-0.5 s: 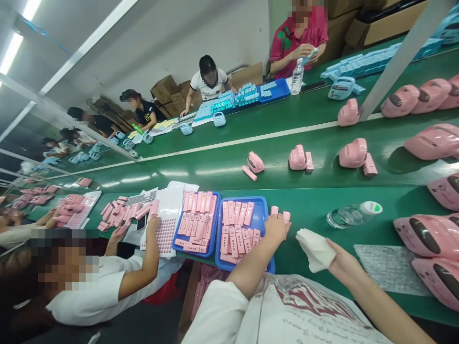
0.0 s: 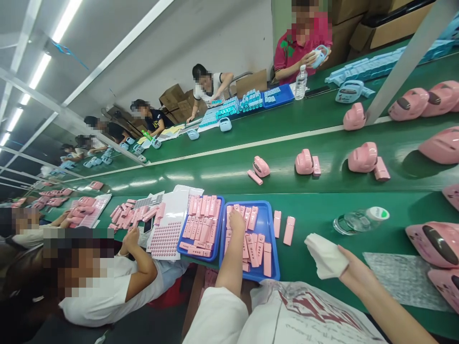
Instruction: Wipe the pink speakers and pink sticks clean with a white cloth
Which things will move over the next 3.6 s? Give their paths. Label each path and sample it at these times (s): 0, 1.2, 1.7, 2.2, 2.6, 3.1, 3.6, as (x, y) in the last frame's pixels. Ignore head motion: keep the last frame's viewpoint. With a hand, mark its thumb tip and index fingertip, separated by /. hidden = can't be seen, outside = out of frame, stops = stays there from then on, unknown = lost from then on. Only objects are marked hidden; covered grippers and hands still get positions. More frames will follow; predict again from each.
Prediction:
white cloth: (326, 256) (305, 228) (319, 227) (329, 219) (339, 212) outside outside
pink stick: hidden (287, 226) (290, 228) (292, 231) (335, 239) outside outside
left hand: (246, 210)/(241, 208) (265, 213)/(290, 218) (286, 219)/(295, 225) (293, 230)/(294, 222) (344, 245)/(343, 228) outside outside
right hand: (331, 248)/(327, 242) (307, 247)/(298, 233) (316, 234)/(305, 224) unknown

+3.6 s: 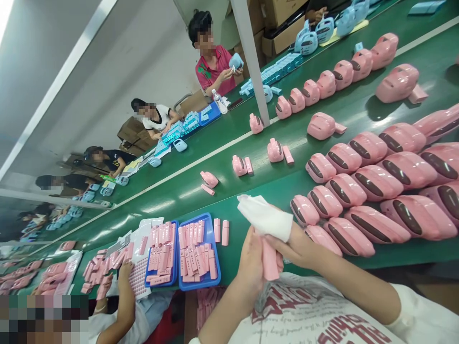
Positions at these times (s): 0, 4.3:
white cloth: (266, 217) (186, 241)
pink stick: (269, 256) (174, 210)
left hand: (254, 230)/(270, 229) (176, 245)/(193, 233)
right hand: (273, 235)/(258, 224) (185, 254)/(183, 245)

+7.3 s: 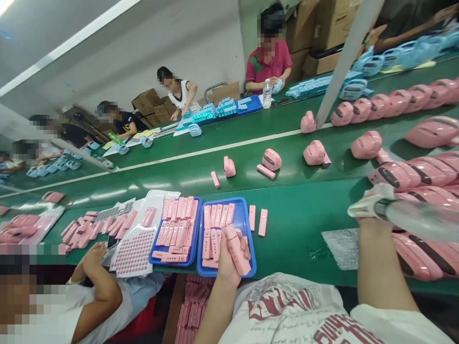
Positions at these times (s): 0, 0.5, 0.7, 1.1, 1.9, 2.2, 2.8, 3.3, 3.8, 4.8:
white cloth: (394, 199) (409, 203) (412, 192) (379, 189) (330, 185) (316, 191) (279, 207) (266, 230) (268, 212) (279, 220)
pink stick: (236, 249) (234, 244) (240, 244) (240, 244) (244, 243) (246, 242) (270, 234) (259, 211) (263, 235) (251, 228)
clear plastic bottle with white cap: hidden (345, 198) (337, 196) (325, 197) (305, 199) (300, 197) stops
left hand: (224, 231)/(240, 237) (228, 226)/(240, 234) (233, 225)/(244, 233) (236, 225)/(245, 233) (238, 224)/(249, 233) (244, 226)/(252, 231) (258, 214)/(273, 216) (232, 214)/(263, 213) (258, 219)/(264, 222) (245, 213)/(257, 225)

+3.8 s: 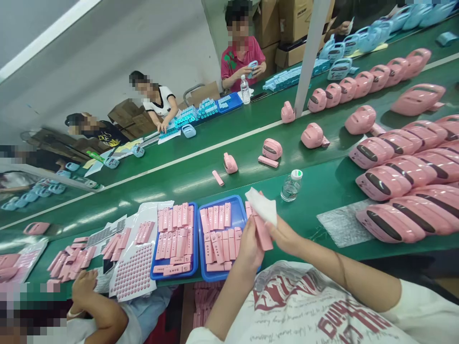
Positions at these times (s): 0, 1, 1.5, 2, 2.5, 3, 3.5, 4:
white cloth: (263, 205) (274, 212) (249, 221) (252, 221) (256, 227) (257, 228) (332, 222) (371, 246)
pink stick: (261, 229) (249, 224) (256, 242) (255, 241) (244, 214) (255, 224) (267, 232) (259, 235)
left hand: (254, 214)/(260, 217) (240, 211)/(254, 221) (249, 216)/(260, 222) (244, 213)/(258, 220) (251, 217)/(256, 220) unknown
right hand: (267, 228)/(251, 218) (282, 204)/(263, 208) (257, 239)/(247, 216) (260, 243)/(246, 226) (255, 247)/(246, 223) (258, 233)/(248, 227) (326, 203)/(332, 214) (345, 219)/(350, 222)

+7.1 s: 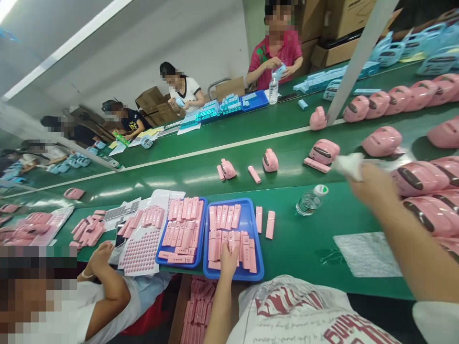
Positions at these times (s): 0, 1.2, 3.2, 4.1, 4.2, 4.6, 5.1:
white cloth: (349, 166) (380, 194) hidden (376, 220) (371, 222) (382, 203) (348, 222)
pink stick: (232, 243) (263, 247) (336, 242) (340, 237) (340, 237) (337, 236) (326, 239)
clear plastic bottle with white cap: (311, 201) (417, 182) (402, 200) stops
left hand: (235, 247)/(231, 241) (256, 234)/(265, 234) (315, 214)/(345, 223) (335, 218)/(347, 233) (333, 218)/(345, 230) (329, 216)/(343, 224) (314, 213)/(335, 228)
right hand: (348, 175)/(345, 175) (403, 182)/(383, 186) unknown

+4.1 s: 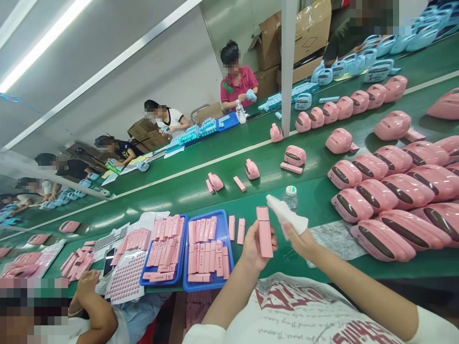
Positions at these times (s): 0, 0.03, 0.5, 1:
white cloth: (287, 215) (284, 218) (295, 201) (273, 220)
right hand: (283, 221)/(273, 207) (280, 227)/(269, 213) (294, 203)/(287, 193) (270, 238)/(263, 217)

